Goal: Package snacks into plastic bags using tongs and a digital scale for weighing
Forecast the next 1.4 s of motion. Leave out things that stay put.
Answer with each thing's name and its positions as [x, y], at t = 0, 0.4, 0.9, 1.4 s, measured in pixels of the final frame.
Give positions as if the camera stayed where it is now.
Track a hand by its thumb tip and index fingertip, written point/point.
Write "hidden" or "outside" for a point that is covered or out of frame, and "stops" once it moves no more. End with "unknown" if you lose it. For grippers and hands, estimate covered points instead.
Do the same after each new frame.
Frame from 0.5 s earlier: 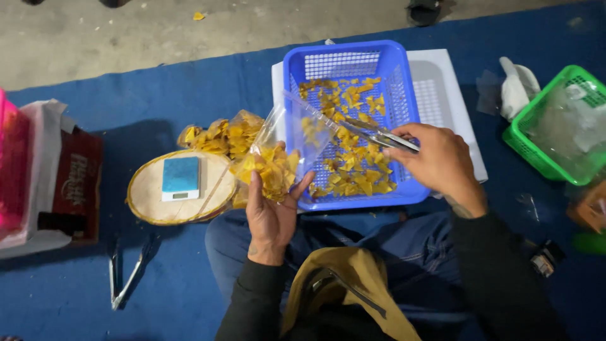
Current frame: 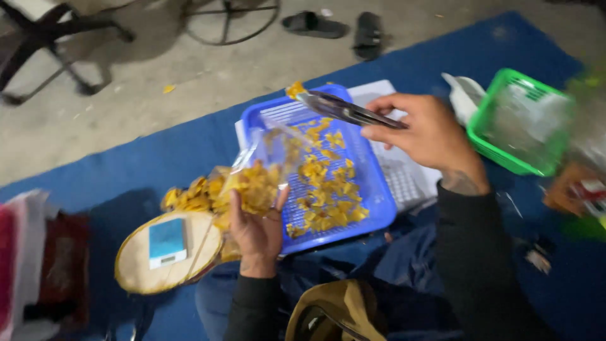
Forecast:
clear plastic bag of yellow chips: [261, 172] [267, 172] [266, 174] [207, 207]
metal tongs: [352, 112] [340, 141] [335, 143] [363, 134]
pinch of yellow chips: [295, 91] [288, 124] hidden hidden
left hand: [229, 187]/[244, 167] [235, 188]/[251, 165] [233, 190]/[243, 167] [198, 238]/[203, 211]
right hand: [368, 137]/[369, 111] [356, 159]/[352, 140] [354, 161]/[350, 140] [363, 161]/[364, 122]

